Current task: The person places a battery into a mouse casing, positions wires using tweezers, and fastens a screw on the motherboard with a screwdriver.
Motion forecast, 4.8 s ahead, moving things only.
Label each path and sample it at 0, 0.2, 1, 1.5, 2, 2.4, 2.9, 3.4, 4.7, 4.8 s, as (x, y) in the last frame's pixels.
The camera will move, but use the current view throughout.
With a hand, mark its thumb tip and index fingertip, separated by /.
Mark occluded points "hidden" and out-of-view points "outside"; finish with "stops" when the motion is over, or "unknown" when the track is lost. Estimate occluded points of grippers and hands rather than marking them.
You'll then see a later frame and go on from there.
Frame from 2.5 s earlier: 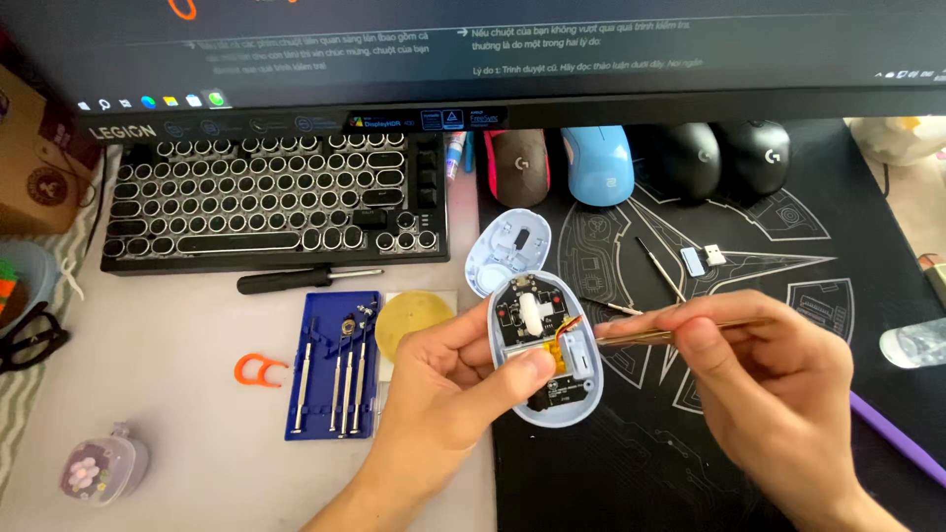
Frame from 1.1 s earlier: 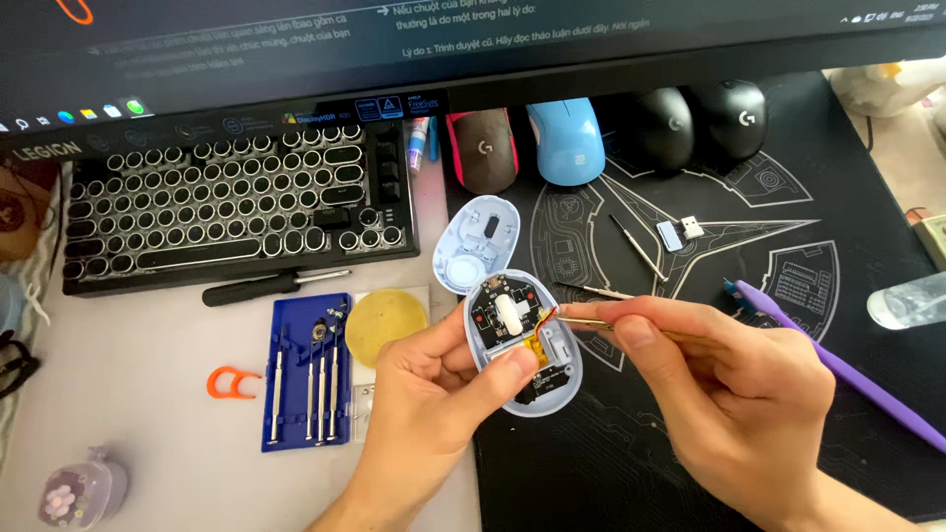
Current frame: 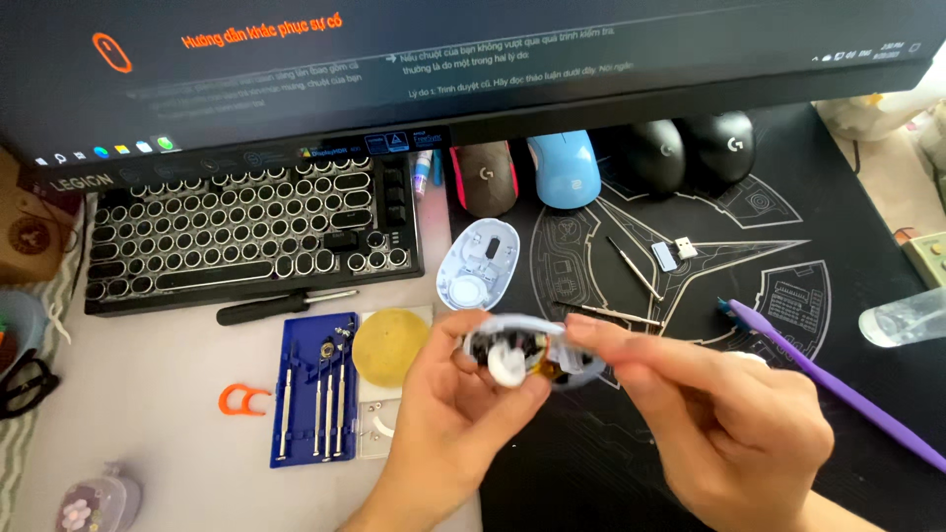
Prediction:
light blue mouse base with circuit board and battery: (532, 352) (517, 360) (520, 371) (516, 369) (534, 378) (541, 392) (540, 395) (560, 398) (555, 381) (551, 379)
metal tweezers: hidden hidden (613, 370) (616, 370) (632, 347) (628, 356) (626, 361) (692, 215) (600, 276) (600, 276)
left hand: (540, 389)/(502, 329) (524, 389)/(489, 365) (518, 389)/(524, 359) (518, 386)/(521, 351) (547, 408)/(533, 333) (550, 418)/(551, 344) (549, 421)/(546, 342) (570, 417)/(566, 356) (570, 454)/(551, 317) (568, 452)/(548, 312)
right hand: (635, 353)/(614, 340) (635, 379)/(607, 395) (649, 373)/(629, 371) (640, 368)/(619, 375) (666, 341)/(647, 343) (643, 346)/(626, 355) (641, 348)/(624, 360) (693, 218)/(674, 210) (741, 198)/(729, 187) (740, 214)/(730, 204)

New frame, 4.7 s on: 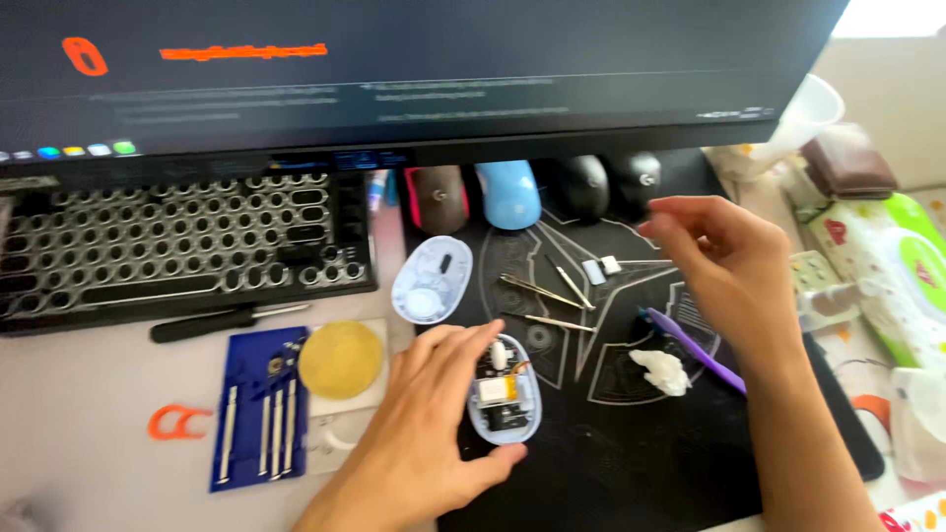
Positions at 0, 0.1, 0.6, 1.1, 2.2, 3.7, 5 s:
left hand: (521, 452)/(501, 326) (518, 452)/(499, 322) (519, 453)/(497, 315) (520, 459)/(504, 329) (382, 449)/(378, 444) (348, 329)/(353, 333) (385, 433)/(389, 434)
right hand: (653, 223)/(644, 214) (653, 236)/(646, 228) (601, 283)/(595, 270) (618, 247)/(623, 246) (618, 246)/(624, 239) (559, 299)/(557, 298) (574, 287)/(577, 292)

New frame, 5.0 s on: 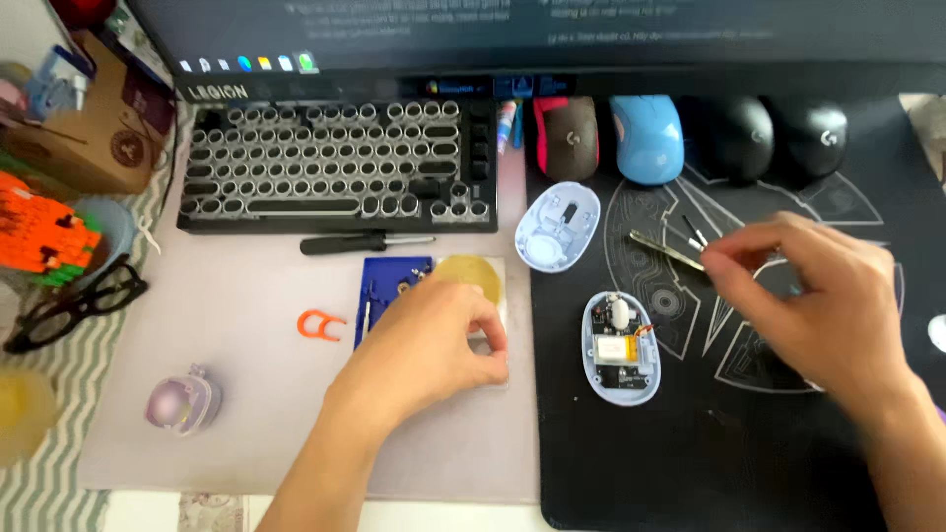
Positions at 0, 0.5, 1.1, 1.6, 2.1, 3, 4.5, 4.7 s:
small silver precision screwdriver: hidden hidden (669, 366) (677, 371) (705, 380) (676, 392) (650, 339) (664, 322)
tiny screw: hidden hidden hidden hidden (562, 322) (606, 369) (607, 323) (625, 306)
left hand: (493, 370)/(496, 372) (512, 340)/(507, 339) (568, 307)/(586, 283) (565, 325)/(570, 311) (577, 329)/(583, 327) (600, 373)/(600, 369) (604, 343)/(607, 314) (622, 374)/(616, 279)
right hand: (715, 254)/(719, 260) (717, 273)/(702, 223) (659, 360)/(653, 346) (668, 365)/(666, 348) (688, 364)/(694, 347) (689, 376)/(672, 366) (671, 347)/(618, 323) (690, 326)/(636, 308)

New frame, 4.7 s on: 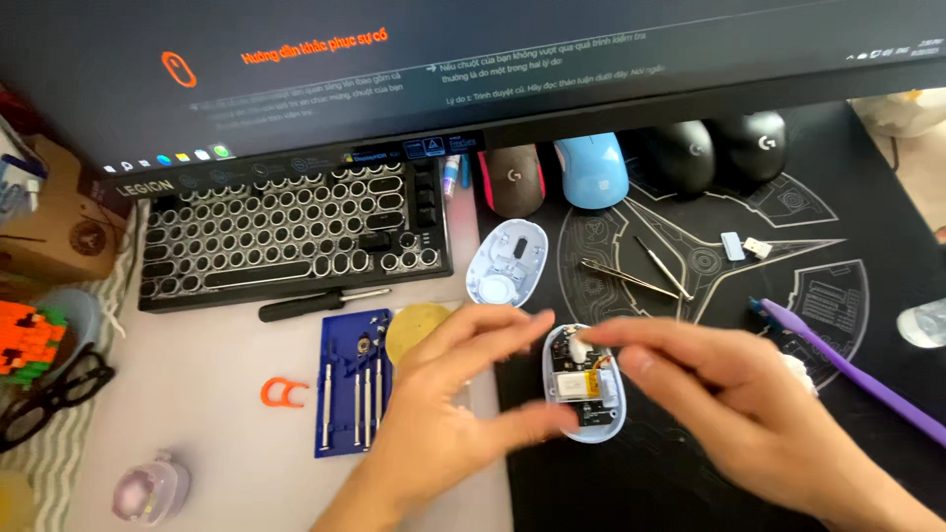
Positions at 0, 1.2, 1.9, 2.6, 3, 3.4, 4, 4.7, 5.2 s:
light blue mouse base with circuit board and battery: (584, 383) (568, 420) (534, 369) (523, 365) (523, 373) (524, 373) (526, 372) (532, 375) (538, 379)
small silver precision screwdriver: (615, 357) (670, 268) hidden hidden hidden (586, 365) (613, 377) (624, 384) (624, 378)
tiny screw: (568, 348) (643, 254) hidden hidden hidden hidden (554, 345) hidden hidden
left hand: (569, 422)/(553, 323) (564, 442)/(577, 346) (551, 363)/(529, 336) (553, 374)/(535, 333) (558, 376)/(536, 361) (556, 375)/(532, 369) (557, 372)/(534, 366) (562, 376)/(536, 373) (570, 381)/(541, 370)
right hand: (637, 361)/(586, 344) (702, 278)/(650, 261) (666, 322)/(620, 290) (604, 387)/(571, 340) (597, 388)/(567, 341) (601, 377)/(602, 374) (599, 379)/(598, 371) (602, 384)/(608, 381) (605, 382)/(617, 388)

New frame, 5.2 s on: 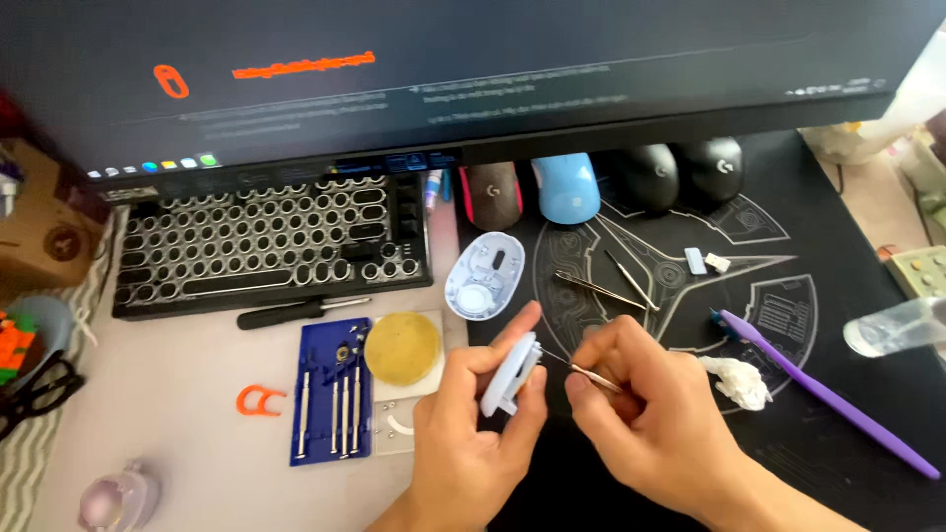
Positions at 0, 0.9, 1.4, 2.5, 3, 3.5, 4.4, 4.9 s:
light blue mouse base with circuit board and battery: (511, 375) (511, 380) (514, 390) (523, 391) (456, 325) (496, 334) (498, 341) (320, 253)
small silver precision screwdriver: (594, 377) (578, 379) (567, 371) (569, 372) (609, 309) (649, 248) (605, 262) (568, 402)
left hand: (542, 378)/(515, 368) (537, 379)/(510, 381) (542, 388)/(528, 363) (551, 391)/(537, 372) (471, 330)/(455, 286) (488, 351)/(503, 304) (456, 354)/(500, 282) (290, 261)/(320, 210)
right hand: (577, 381)/(588, 387) (575, 386)/(582, 392) (583, 368)/(586, 404) (575, 360)/(599, 408) (675, 249)/(654, 263) (640, 267)/(619, 253) (611, 299)/(594, 279) (519, 383)/(516, 376)

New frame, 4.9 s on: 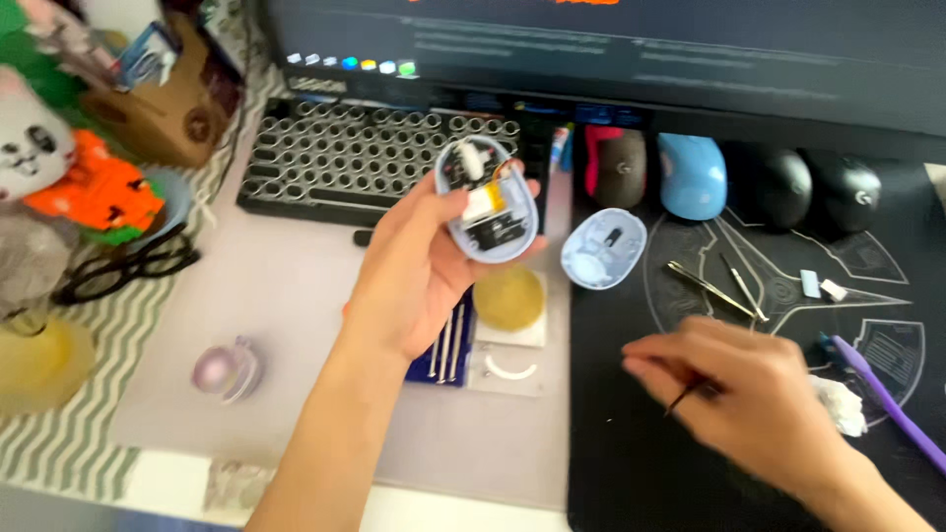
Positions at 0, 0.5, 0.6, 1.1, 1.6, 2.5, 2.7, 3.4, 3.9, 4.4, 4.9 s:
light blue mouse base with circuit board and battery: (486, 198) (507, 209) (514, 213) (527, 227) (578, 273) (628, 325) (625, 323) (652, 343) (655, 345) (658, 355) (659, 360)
small silver precision screwdriver: (684, 395) (583, 400) (570, 407) (539, 413) (688, 404) (682, 402) (692, 407) (713, 369) (712, 379) (724, 369) (726, 365)
left hand: (466, 198)/(492, 158) (511, 214)/(524, 172) (516, 219)/(532, 175) (514, 242)/(547, 196) (577, 276)/(597, 229) (608, 354)/(645, 288) (605, 345)/(637, 283) (662, 377)/(665, 301) (664, 381)/(671, 302) (668, 388)/(671, 300) (671, 393)/(669, 305)
right hand: (634, 366)/(631, 359) (553, 378)/(545, 384) (572, 379)/(588, 395) (581, 387)/(570, 390) (658, 373)/(673, 376) (662, 387)/(681, 388) (673, 384)/(675, 381) (681, 359)/(681, 375) (683, 370)/(682, 375) (677, 367)/(679, 382) (678, 370)/(681, 385)

